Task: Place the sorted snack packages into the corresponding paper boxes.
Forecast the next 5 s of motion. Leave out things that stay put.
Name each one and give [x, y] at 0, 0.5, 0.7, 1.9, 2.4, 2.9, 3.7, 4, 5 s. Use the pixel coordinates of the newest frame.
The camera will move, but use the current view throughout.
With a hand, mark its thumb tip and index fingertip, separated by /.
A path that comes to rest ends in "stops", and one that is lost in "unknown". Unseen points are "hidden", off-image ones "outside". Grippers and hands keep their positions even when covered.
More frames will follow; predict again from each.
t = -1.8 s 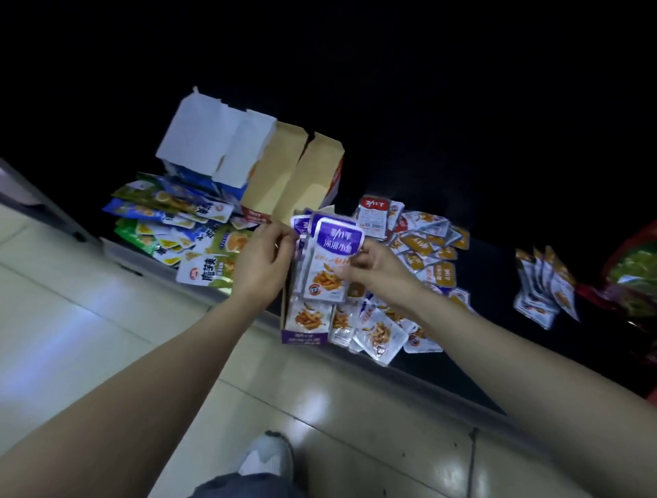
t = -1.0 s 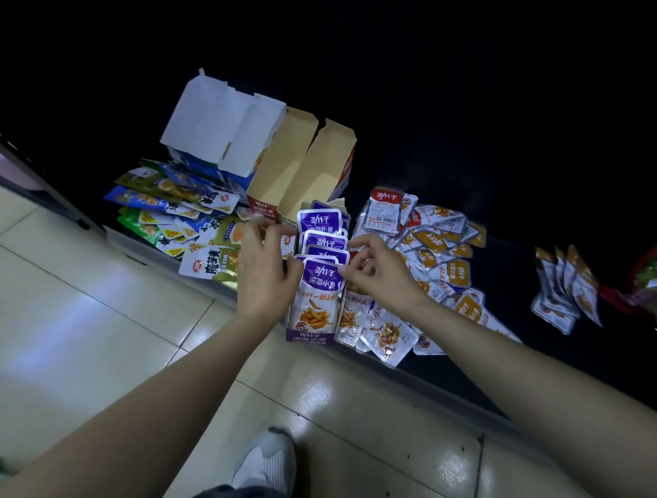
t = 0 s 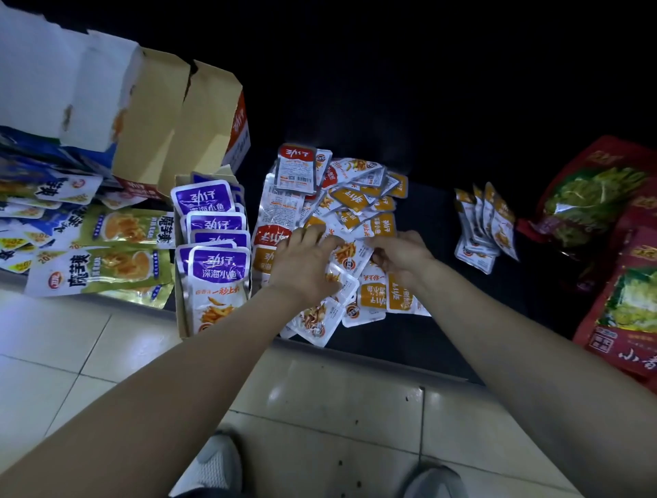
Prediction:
stack of purple snack packets: hidden [381, 264] [417, 246] [374, 298] [394, 293] [405, 282] [426, 299] [431, 290] [384, 279]
left hand: [339, 279]/[342, 234] [348, 276]/[349, 229] [357, 272]/[355, 226] [300, 308]/[293, 301] [302, 298]/[296, 290] [357, 287]/[368, 292] [362, 287]/[332, 265] [357, 240]/[348, 243] [372, 283]/[364, 253]
right hand: [361, 244]/[369, 241] [373, 237]/[375, 236] [423, 223]/[425, 230] [349, 268]/[351, 243] [382, 281]/[390, 269] [405, 259]/[403, 252] [420, 280]/[425, 262] [435, 270]/[430, 264] [386, 268]/[374, 257]

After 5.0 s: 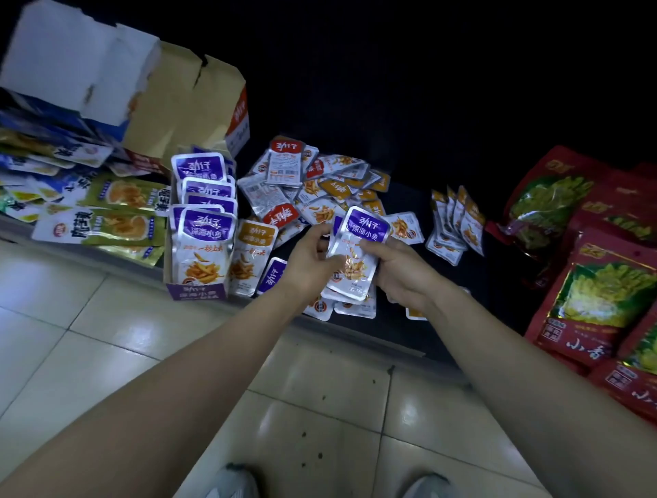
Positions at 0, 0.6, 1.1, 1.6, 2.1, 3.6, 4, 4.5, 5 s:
stack of purple snack packets: [354, 255] [207, 212] [198, 238] [210, 247] [198, 251] [198, 251] [198, 251] [198, 251] hidden
stack of purple snack packets: hidden hidden [328, 280] [328, 280] [341, 278] [357, 251] [354, 236] [327, 231] [201, 229]
left hand: [343, 256]/[339, 231] [166, 255]/[166, 237] [179, 264]/[175, 230] [184, 259]/[161, 211] [302, 275]/[316, 261] [329, 272]/[310, 256] [324, 253]/[325, 245] [314, 239]/[314, 213] [175, 264]/[175, 245]
right hand: [357, 244]/[348, 236] [211, 214]/[223, 188] [197, 249]/[213, 216] [216, 255]/[232, 213] [339, 255]/[344, 244] [371, 258]/[378, 251] [364, 253]/[362, 241] [323, 243]/[319, 224] [203, 244]/[211, 219]

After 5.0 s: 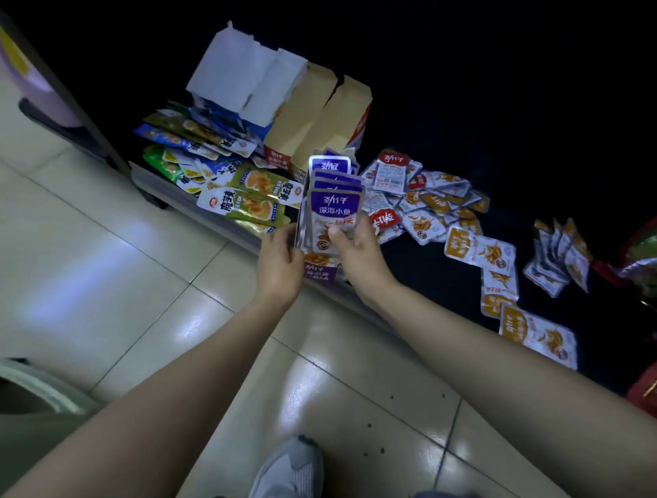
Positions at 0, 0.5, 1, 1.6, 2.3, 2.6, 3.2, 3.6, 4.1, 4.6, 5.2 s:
stack of purple snack packets: [334, 216] [323, 220] [318, 223] [313, 223] [316, 235] [316, 235] [316, 235] [316, 235] [316, 235] hidden hidden
purple snack packet: hidden hidden hidden hidden [396, 235] [439, 264] [465, 287] [510, 278] [464, 236] [325, 226] [318, 232]
orange snack packet: hidden hidden hidden hidden [350, 246] [395, 267] [396, 275] [387, 276] [404, 278] stops
left hand: [302, 243]/[299, 228] [296, 247]/[297, 200] [298, 244]/[285, 191] [299, 234]/[284, 194] [386, 260]/[380, 227] [417, 268]/[414, 249] [414, 272]/[411, 244] [436, 277]/[444, 248] [408, 239]/[413, 227] [297, 243]/[295, 207] [312, 240]/[298, 201]
right hand: [329, 229]/[335, 210] [331, 236]/[349, 213] [313, 247]/[347, 196] [324, 235]/[333, 204] [420, 259]/[406, 236] [453, 250]/[451, 240] [444, 283]/[475, 248] [494, 276]/[512, 253] [461, 237]/[464, 222] [320, 227]/[330, 205] [312, 237]/[333, 203]

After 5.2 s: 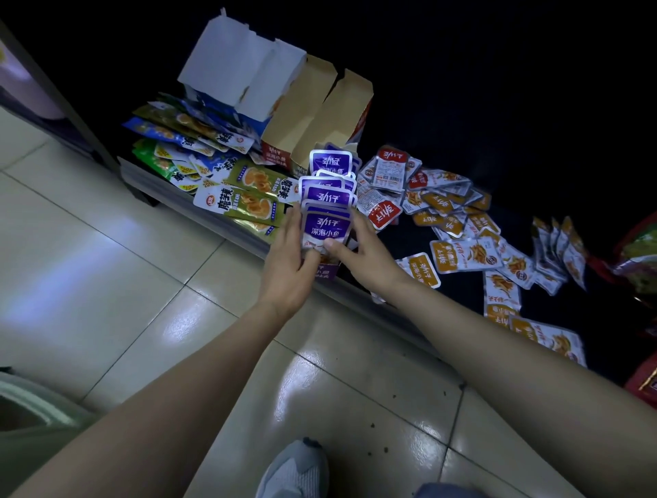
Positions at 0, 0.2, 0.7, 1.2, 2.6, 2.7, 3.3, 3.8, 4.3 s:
purple display box: [326, 216] [326, 216] [326, 216] [326, 216] [326, 216] [329, 215] [351, 187] stops
purple snack packet: [324, 232] [327, 237] [327, 237] [327, 237] [327, 237] [327, 237] [343, 207] [331, 214] [331, 214]
orange snack packet: [409, 277] [409, 277] [430, 286] [453, 299] stops
orange snack packet: [339, 236] [339, 236] [339, 236] [391, 246] hidden hidden [385, 264] stops
pile of red and orange snack packets: [421, 193] [421, 193] [421, 193] [431, 196] [437, 208] [437, 208] [437, 208] [448, 206] [458, 211]
left hand: [319, 241]/[303, 200] [312, 235]/[293, 192] [407, 253]/[393, 216] [406, 252]/[396, 241] [303, 185]/[293, 183] [302, 193]/[311, 212] [351, 195]/[334, 193] [353, 233]/[308, 195] [362, 221]/[313, 206]
right hand: [318, 237]/[337, 202] [353, 223]/[364, 190] [438, 293]/[424, 261] [414, 221]/[415, 195] [349, 223]/[357, 218] [334, 221]/[339, 224] [362, 205]/[357, 209] [375, 204]/[378, 171] [400, 214]/[408, 200]

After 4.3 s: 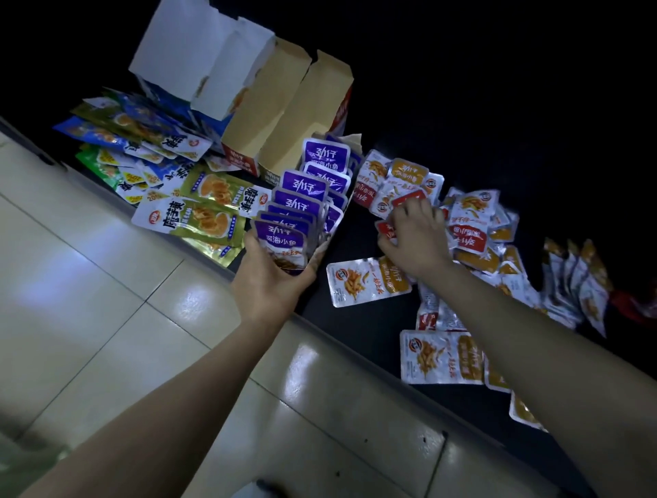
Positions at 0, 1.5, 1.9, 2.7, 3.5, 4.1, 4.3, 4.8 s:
purple display box: [308, 207] [337, 147] stops
purple snack packet: [281, 244] [314, 170] stops
orange snack packet: [442, 357] [442, 357] [442, 357] [450, 374] [391, 275] [416, 298] [419, 300] [446, 322]
orange snack packet: [370, 280] [370, 280] [370, 280] [376, 276] [373, 278] [392, 282] [393, 281] [411, 294]
red snack packet: hidden hidden hidden [506, 338] [506, 338] [485, 353] [479, 324] [479, 317]
pile of red and orange snack packets: [452, 231] [479, 254] stops
left hand: [324, 251]/[267, 229] [324, 211]/[296, 174] [364, 278]/[378, 237] [371, 265]/[373, 257] [367, 290]/[371, 269] [402, 284]/[398, 274] [404, 284]/[400, 274] [427, 302]/[422, 293]
right hand: [381, 233]/[393, 215] [339, 193]/[361, 154] [395, 222]/[389, 206] [434, 348]/[436, 330] [400, 263]/[425, 248] [444, 386]/[492, 325] [459, 360]/[489, 309] [504, 382]/[538, 351]

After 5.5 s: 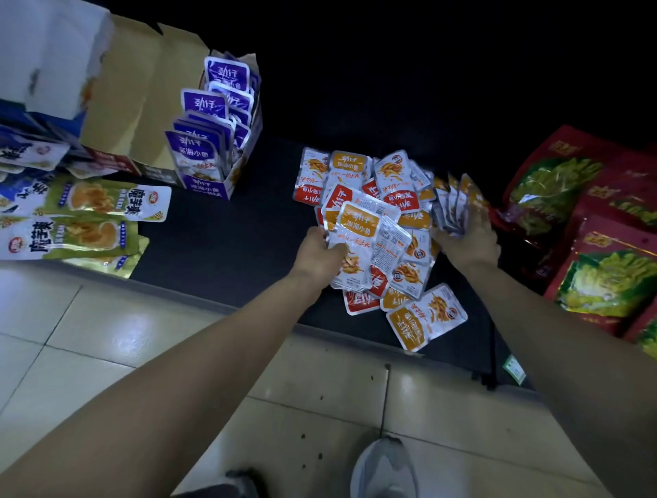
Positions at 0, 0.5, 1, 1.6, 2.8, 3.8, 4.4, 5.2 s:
bunch of orange snack packets: [459, 205] [462, 206] [365, 247] [338, 251] [231, 213] [226, 171] [175, 146] [133, 135]
empty brown cardboard box: [170, 103] [170, 103] [170, 103] [170, 103] [170, 103] [176, 122] [161, 150] [161, 212]
left hand: [343, 241]/[336, 234] [347, 245]/[340, 238] [350, 246]/[349, 246] [333, 252]/[329, 237] [187, 169]/[229, 180] [133, 169]/[129, 147] [117, 185]/[103, 187] [117, 215]/[97, 194]
right hand: [432, 229]/[471, 207] [457, 223]/[463, 218] [384, 268]/[376, 238] [355, 241]/[364, 229] [215, 209]/[208, 200] [209, 161]/[213, 153] [157, 137]/[159, 129] [107, 136]/[124, 123]

